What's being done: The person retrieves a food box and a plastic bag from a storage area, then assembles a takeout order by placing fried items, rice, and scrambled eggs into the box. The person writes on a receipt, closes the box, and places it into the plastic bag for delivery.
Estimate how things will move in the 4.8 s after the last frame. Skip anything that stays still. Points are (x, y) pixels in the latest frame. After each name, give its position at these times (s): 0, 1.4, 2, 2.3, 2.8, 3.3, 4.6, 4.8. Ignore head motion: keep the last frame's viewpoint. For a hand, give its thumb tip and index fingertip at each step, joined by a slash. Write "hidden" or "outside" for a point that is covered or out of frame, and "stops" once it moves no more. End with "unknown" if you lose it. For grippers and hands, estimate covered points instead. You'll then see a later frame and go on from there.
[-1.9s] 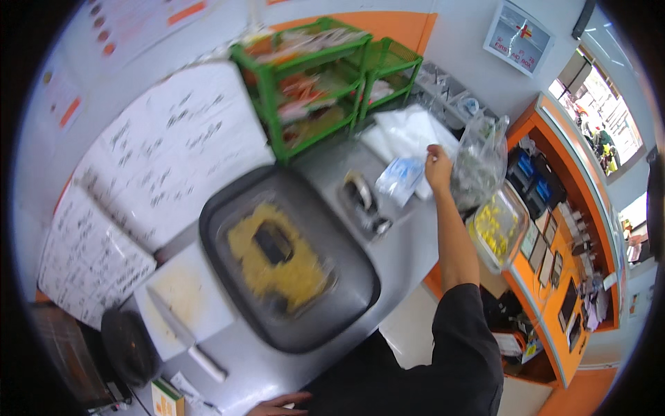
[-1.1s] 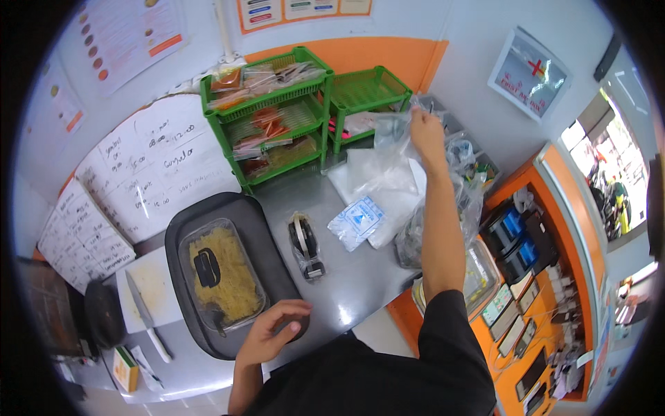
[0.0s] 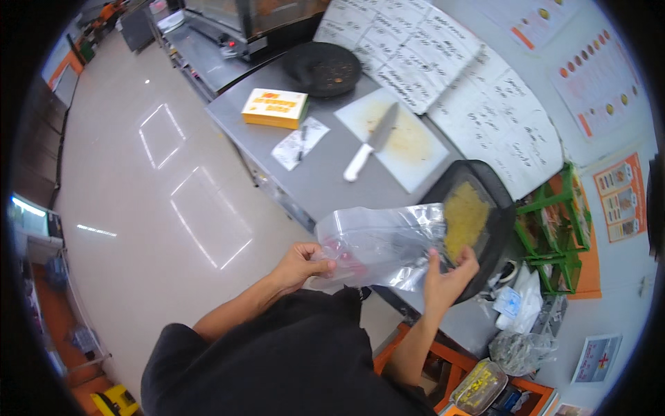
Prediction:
printed cardboard food box: (275, 107) (275, 107) (275, 107) (275, 107) (275, 107) (275, 107) (222, 95) (216, 107)
clear plastic bag: (379, 246) (252, 150) (244, 141) (230, 151) (244, 147) (245, 141) (247, 137) (250, 109)
left hand: (331, 263)/(325, 264) (226, 145)/(232, 139) (213, 136)/(215, 130) (213, 139)/(222, 125) (222, 150)/(233, 130) (219, 141)/(231, 133) (228, 132)/(245, 116) (225, 127)/(240, 99)
right hand: (433, 251)/(457, 247) (281, 145)/(289, 134) (273, 149)/(277, 144) (259, 166)/(254, 167) (249, 163)/(266, 145) (253, 157)/(267, 144) (218, 125)/(223, 83) (219, 136)/(214, 97)

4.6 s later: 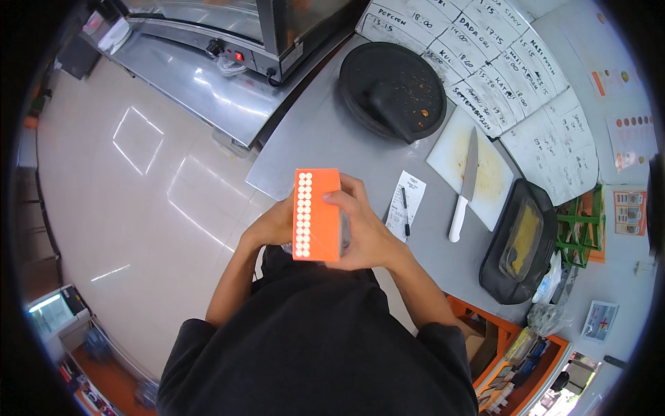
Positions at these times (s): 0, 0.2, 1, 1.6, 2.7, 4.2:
printed cardboard food box: (318, 214) (301, 221) (326, 208) (364, 180) (335, 179) (357, 190)
clear plastic bag: (344, 231) (336, 192) (326, 211) (362, 185) (345, 192) (342, 199)
black pen: (405, 211) (405, 211) (405, 211) (405, 211) (405, 211) (424, 202)
left hand: (318, 234)/(317, 189) (314, 231)/(303, 169) (275, 198)/(271, 178) (287, 155)/(293, 154) (347, 252)/(348, 242) (274, 193)/(275, 191)
right hand: (325, 253)/(315, 197) (318, 253)/(294, 210) (349, 229)/(348, 186) (436, 198)/(436, 197) (339, 210)/(340, 155) (422, 214)/(437, 206)

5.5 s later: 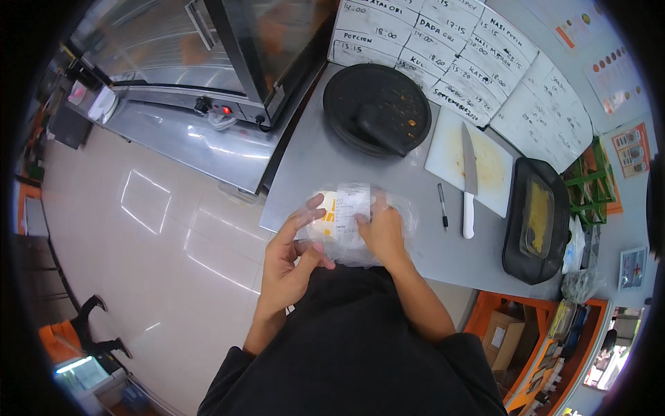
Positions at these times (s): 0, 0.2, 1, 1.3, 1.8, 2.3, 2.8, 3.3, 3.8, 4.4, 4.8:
printed cardboard food box: (341, 216) (341, 214) (394, 282) (452, 319) (531, 316) (536, 299) (549, 290) (564, 291) (575, 289) stops
clear plastic bag: (351, 224) (349, 220) (400, 289) (456, 326) (533, 324) (537, 303) (548, 290) (564, 291) (577, 292) stops
white paper receipt: (352, 213) (354, 212) (392, 284) (457, 321) (530, 314) (533, 297) (546, 295) (560, 291) (574, 288) stops
left hand: (319, 246)/(322, 211) (321, 246)/(325, 213) (389, 279)/(379, 251) (445, 310)/(446, 288) (523, 309)/(522, 294) (531, 291)/(528, 276) (553, 282)/(544, 275) (562, 284)/(559, 283) (572, 292)/(570, 289) (572, 305)/(574, 292) (571, 305)/(574, 294)
right hand: (361, 219)/(372, 197) (362, 221)/(363, 195) (405, 286)/(415, 268) (467, 332)/(481, 318) (537, 337)/(550, 324) (584, 236)/(583, 231) (558, 160)/(557, 151) (568, 184)/(568, 176) (606, 236)/(609, 224) (544, 296)/(540, 288) (545, 292)/(543, 286)

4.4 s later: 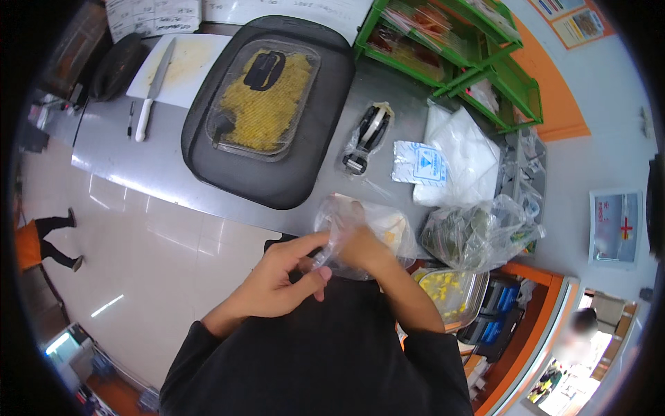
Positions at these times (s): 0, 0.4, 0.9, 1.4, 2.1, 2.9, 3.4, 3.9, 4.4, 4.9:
printed cardboard food box: (374, 233) (374, 233) (371, 226) (363, 229) (367, 230) (361, 233) (405, 256) (385, 237) (356, 226) (344, 218)
clear plastic bag: (362, 235) (369, 234) (375, 240) (366, 239) (345, 252) (352, 231) (368, 272) (365, 253) (327, 241) (334, 227)
white paper receipt: (374, 228) (374, 228) (370, 223) (364, 225) (376, 224) (399, 241) (421, 258) (386, 192) (378, 191) (343, 217)
left hand: (326, 269)/(340, 235) (319, 268)/(335, 239) (349, 254)/(353, 205) (333, 223)/(341, 217) (336, 245)/(358, 221) (364, 246)/(377, 232) (396, 296)/(422, 283) (381, 199)/(356, 176) (338, 197)/(301, 197) (340, 209)/(330, 207)
right hand: (327, 238)/(322, 221) (316, 229)/(313, 216) (375, 275)/(386, 255) (383, 266)/(421, 226) (343, 253)/(349, 239) (311, 228)/(315, 216) (433, 231)/(384, 204) (458, 282)/(430, 188) (420, 239)/(397, 190) (378, 232)/(382, 209)

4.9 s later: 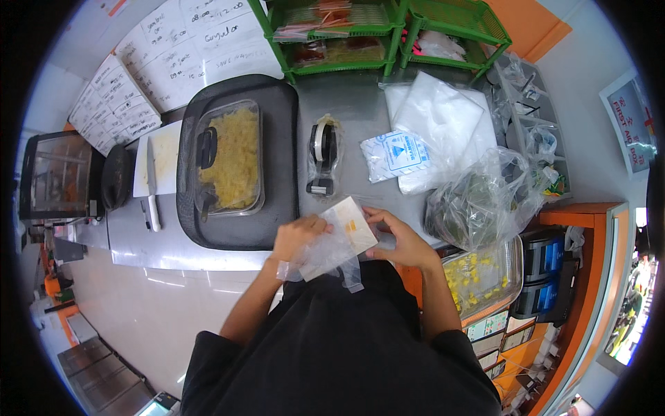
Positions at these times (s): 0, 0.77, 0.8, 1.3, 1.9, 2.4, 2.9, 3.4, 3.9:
clear plastic bag: (327, 250) (331, 248) (331, 247) (327, 241) (330, 246) (326, 243) (320, 234) (320, 224) (323, 241)
white paper receipt: (336, 236) (339, 235) (338, 234) (341, 229) (340, 234) (341, 231) (341, 231) (339, 221) (340, 218)
thin clear zip tie: hidden (363, 164) (365, 168) (367, 194) hidden hidden (407, 246) (336, 228) (338, 228)
right hand: (371, 240)/(368, 216) (370, 175)/(371, 170) (371, 180)/(373, 176) (380, 206)/(378, 200) (386, 215)/(379, 215) (398, 233)/(378, 218) (415, 252)/(415, 245) (343, 236)/(344, 232) (342, 235)/(345, 229)

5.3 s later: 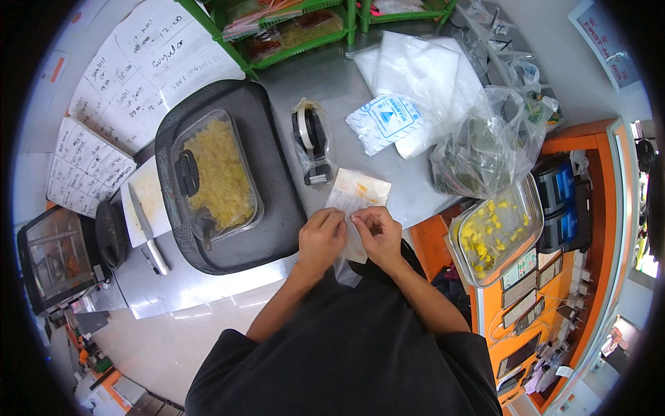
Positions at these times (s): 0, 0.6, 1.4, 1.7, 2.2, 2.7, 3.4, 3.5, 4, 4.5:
printed cardboard food box: (355, 210) (356, 211) (356, 210) (353, 213) (369, 221) (460, 250) (547, 298) (560, 300) (615, 311) (627, 261)
clear plastic bag: (351, 223) (351, 223) (351, 223) (349, 223) (358, 235) (448, 262) (537, 302) (549, 302) (616, 303) (629, 252)
white paper receipt: (352, 205) (353, 205) (353, 204) (356, 212) (375, 229) (456, 257) (546, 300) (559, 302) (621, 310) hidden
left hand: (341, 220)/(342, 216) (340, 220)/(341, 215) (343, 220)/(345, 213) (338, 217)/(335, 203) (342, 235)/(341, 211) (416, 263)/(411, 224) (528, 288)/(533, 272) (527, 280)/(529, 271) (474, 316)/(471, 312) (458, 300)/(457, 294)
right hand: (355, 219)/(361, 214) (356, 219)/(361, 215) (355, 220)/(356, 216) (412, 213)/(411, 208) (361, 274)/(405, 234) (446, 312)/(498, 275) (526, 336)/(543, 313) (541, 341)/(560, 321) (604, 336)/(610, 314) (631, 271)/(627, 264)

